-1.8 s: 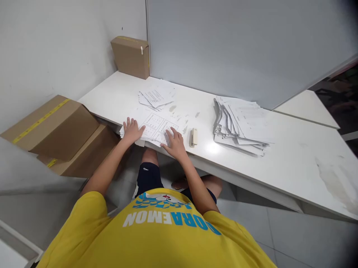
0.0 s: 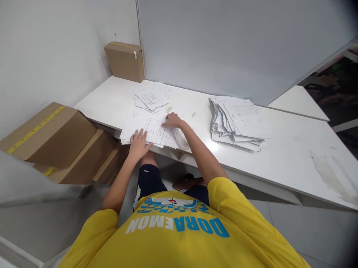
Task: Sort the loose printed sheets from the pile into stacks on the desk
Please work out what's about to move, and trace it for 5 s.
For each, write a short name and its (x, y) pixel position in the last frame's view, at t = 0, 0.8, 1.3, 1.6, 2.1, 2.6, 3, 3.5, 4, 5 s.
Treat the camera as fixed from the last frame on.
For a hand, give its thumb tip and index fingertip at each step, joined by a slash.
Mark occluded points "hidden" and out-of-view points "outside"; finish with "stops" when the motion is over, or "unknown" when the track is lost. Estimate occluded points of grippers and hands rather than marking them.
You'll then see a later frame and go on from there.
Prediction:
sheets printed with four boxed forms: (157, 132) (151, 111) (152, 114) (151, 122) (154, 146) (171, 173) (180, 164) (218, 159) (224, 165) (222, 158)
left hand: (152, 142)/(147, 131) (149, 133)/(129, 121) (145, 117)/(139, 110) (144, 115)/(139, 110) (133, 124)/(141, 107) (155, 143)/(160, 145) (161, 142)/(169, 138) (195, 156)/(201, 150) (189, 145)/(190, 140) (195, 144)/(199, 137)
right hand: (161, 126)/(166, 120) (171, 110)/(173, 109) (165, 120)/(166, 117) (163, 122)/(164, 117) (172, 151)/(164, 142) (178, 166)/(174, 162) (190, 161)/(186, 158) (225, 168)/(223, 161) (219, 175)/(220, 169) (217, 168)/(216, 163)

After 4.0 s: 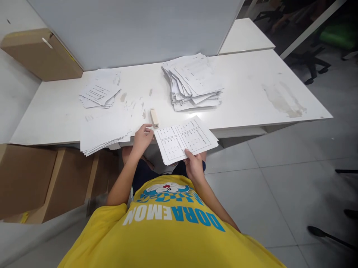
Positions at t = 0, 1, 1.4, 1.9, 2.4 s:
sheets printed with four boxed forms: (185, 139) (183, 133) stops
left hand: (152, 132)/(153, 126) (156, 129)/(158, 120) stops
right hand: (186, 149)/(188, 142) (184, 142)/(184, 137) stops

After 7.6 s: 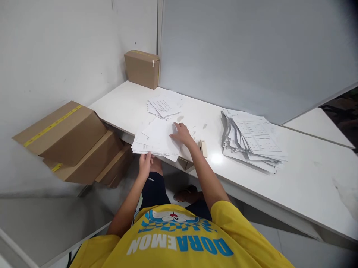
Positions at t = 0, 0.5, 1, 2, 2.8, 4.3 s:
sheets with blank white top: (161, 136) (166, 132) (200, 117) (197, 176) (235, 179) (227, 174)
left hand: (150, 152)/(151, 155) (151, 144)/(150, 147) (146, 144)/(142, 146) (182, 165)/(170, 147) (200, 158)/(201, 154) (196, 158)/(208, 153)
right hand: (171, 136)/(174, 124) (183, 131)/(181, 128) (213, 129)/(212, 124) (204, 180)/(199, 173) (226, 185)/(225, 182) (220, 182)/(218, 174)

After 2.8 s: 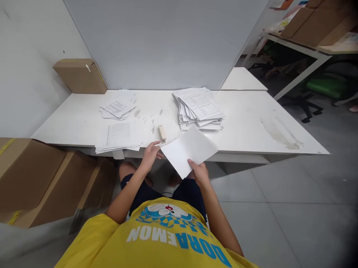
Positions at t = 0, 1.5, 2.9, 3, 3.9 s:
sheets with blank white top: (189, 150) (183, 149) (202, 105) (200, 105) (203, 113)
left hand: (159, 145)/(161, 141) (159, 146)/(167, 138) (147, 181)/(154, 176) (147, 181)/(154, 176) (145, 186)/(150, 181)
right hand: (188, 158)/(188, 156) (181, 158)/(182, 152) (209, 103)/(212, 99) (204, 100)/(208, 99) (137, 148)/(137, 143)

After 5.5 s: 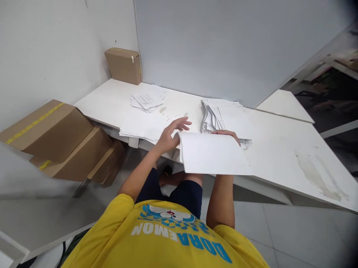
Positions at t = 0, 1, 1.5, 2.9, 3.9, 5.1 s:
sheets printed with dense table: (214, 154) (193, 155) (179, 184) (180, 176) (186, 173) (200, 161)
left hand: (187, 136)/(190, 122) (192, 134)/(199, 126) (166, 149)/(172, 145) (175, 147)/(179, 146) (185, 162)/(187, 158) (187, 144)/(184, 144)
right hand: (220, 142)/(216, 137) (213, 160)/(208, 151) (199, 180)/(190, 171) (203, 165)/(190, 166) (193, 181)/(190, 169) (196, 165)/(201, 157)

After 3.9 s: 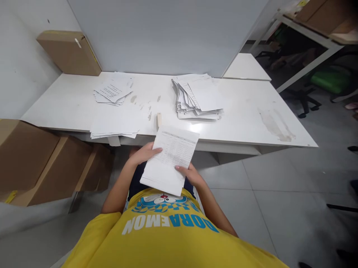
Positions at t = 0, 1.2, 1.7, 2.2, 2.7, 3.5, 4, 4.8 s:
sheets printed with dense table: (169, 159) (181, 143) (175, 150) (175, 149) (174, 146) (180, 143) (182, 144) (183, 138)
left hand: (164, 151)/(166, 146) (163, 131)/(162, 133) (159, 141)/(158, 140) (157, 140)/(155, 139) (156, 136)/(155, 134) (156, 135)/(157, 125) (160, 137)/(161, 129) (165, 137)/(164, 125)
right hand: (176, 166)/(172, 155) (176, 149)/(180, 141) (200, 147)/(193, 146) (194, 142)/(189, 143) (187, 147)/(185, 144) (193, 143)/(191, 138) (196, 144)/(193, 137) (194, 138)/(193, 132)

